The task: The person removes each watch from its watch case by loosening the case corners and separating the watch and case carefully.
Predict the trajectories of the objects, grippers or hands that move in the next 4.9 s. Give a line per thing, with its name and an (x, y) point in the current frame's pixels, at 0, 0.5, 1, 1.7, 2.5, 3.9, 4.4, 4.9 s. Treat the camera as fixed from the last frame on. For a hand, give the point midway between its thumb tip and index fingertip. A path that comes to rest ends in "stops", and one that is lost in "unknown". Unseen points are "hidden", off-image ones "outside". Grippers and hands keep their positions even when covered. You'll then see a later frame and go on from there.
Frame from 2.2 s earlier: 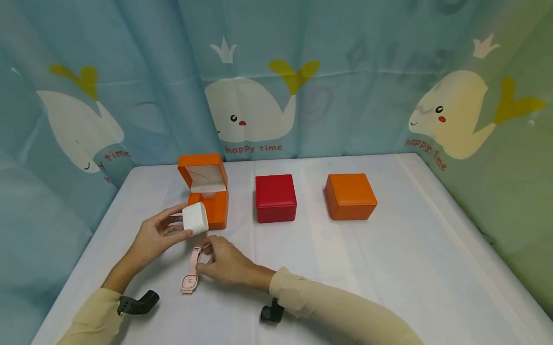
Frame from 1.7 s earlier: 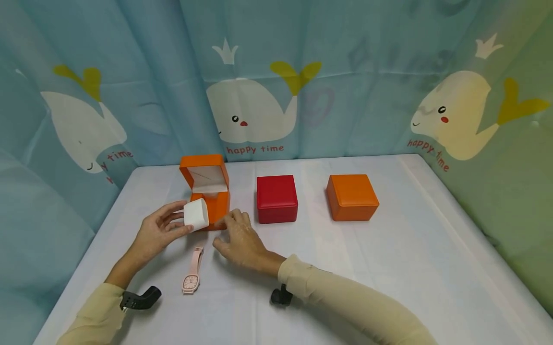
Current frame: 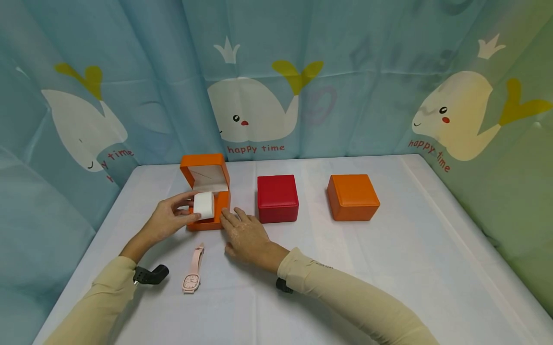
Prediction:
left hand: (197, 204) (201, 204) (201, 204) (202, 206) (208, 209) (203, 182) (213, 155) (217, 156)

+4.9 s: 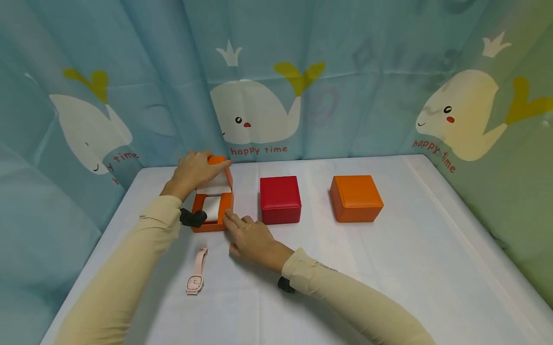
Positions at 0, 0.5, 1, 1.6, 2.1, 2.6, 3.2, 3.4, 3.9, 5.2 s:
left hand: (220, 157) (218, 164) (217, 170) (216, 176) (217, 180) (217, 184) (216, 191) (216, 193) (218, 201) (219, 206)
right hand: (226, 232) (224, 235) (224, 235) (224, 234) (224, 234) (224, 234) (224, 235) (224, 235) (226, 237) (237, 245)

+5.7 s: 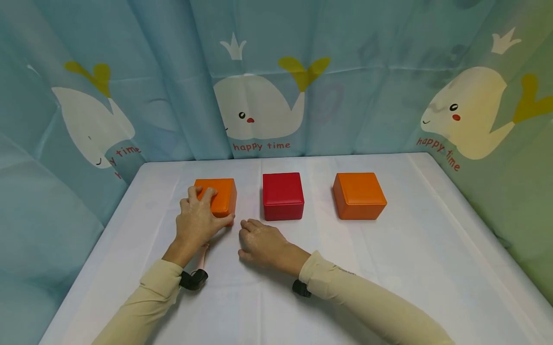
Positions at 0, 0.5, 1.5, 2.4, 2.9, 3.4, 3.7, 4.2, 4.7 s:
left hand: (223, 204) (228, 203) (274, 201) (274, 206) stops
right hand: (241, 244) (257, 238) (293, 183) (288, 192) (286, 188) (286, 183) (286, 176) (285, 168) (285, 157)

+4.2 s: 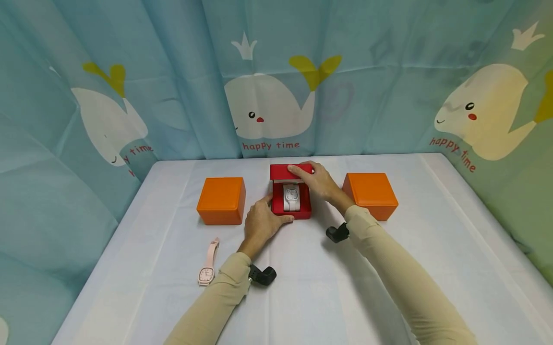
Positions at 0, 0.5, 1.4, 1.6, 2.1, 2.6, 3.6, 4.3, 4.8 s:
white watch: (292, 195) (292, 195) (292, 195) (292, 195) (292, 195) (291, 198) (292, 201) (292, 204) (294, 218)
white watch cushion: (291, 199) (291, 199) (291, 199) (291, 199) (291, 199) (291, 200) (291, 197) (292, 199) (294, 220)
left hand: (282, 206) (281, 205) (281, 207) (282, 206) (285, 206) (286, 205) (279, 208) (279, 205) (292, 219)
right hand: (294, 167) (294, 157) (301, 156) (306, 162) (300, 184) (292, 197) (290, 197) (292, 200) (293, 216)

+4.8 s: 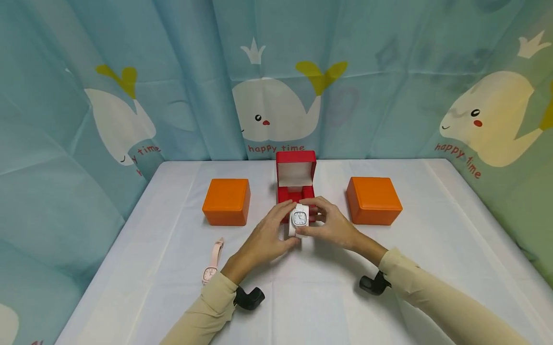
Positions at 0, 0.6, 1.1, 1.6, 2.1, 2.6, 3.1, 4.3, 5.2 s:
white watch: (300, 218) (298, 235) (301, 241) (299, 245) (301, 250) (302, 253) (302, 254) (301, 257) (308, 258)
white watch cushion: (299, 221) (298, 238) (300, 244) (298, 247) (299, 251) (294, 253) (291, 254) (288, 257) (283, 251)
left hand: (297, 220) (296, 241) (297, 247) (296, 250) (298, 254) (295, 255) (294, 257) (289, 260) (283, 255)
right hand: (298, 217) (296, 238) (298, 246) (301, 235) (299, 242) (300, 244) (299, 245) (300, 243) (304, 246)

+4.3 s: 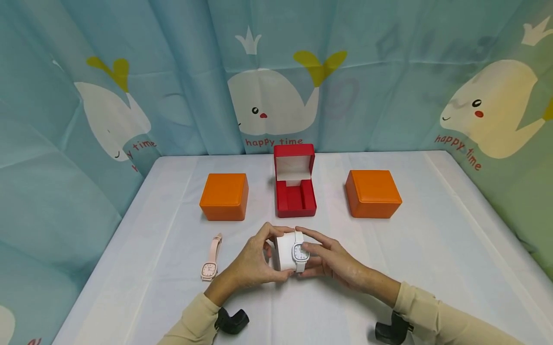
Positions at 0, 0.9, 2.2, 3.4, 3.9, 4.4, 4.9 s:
white watch: (300, 253) (307, 253) (300, 264) stops
white watch cushion: (287, 252) (282, 246) (280, 240) (281, 231) (289, 216) (289, 206) (291, 201)
left hand: (288, 256) (282, 251) (281, 242) (282, 233) (287, 216) (287, 208) (289, 201)
right hand: (299, 238) (303, 241) (296, 250) (311, 222) (308, 202) (310, 205) (309, 207)

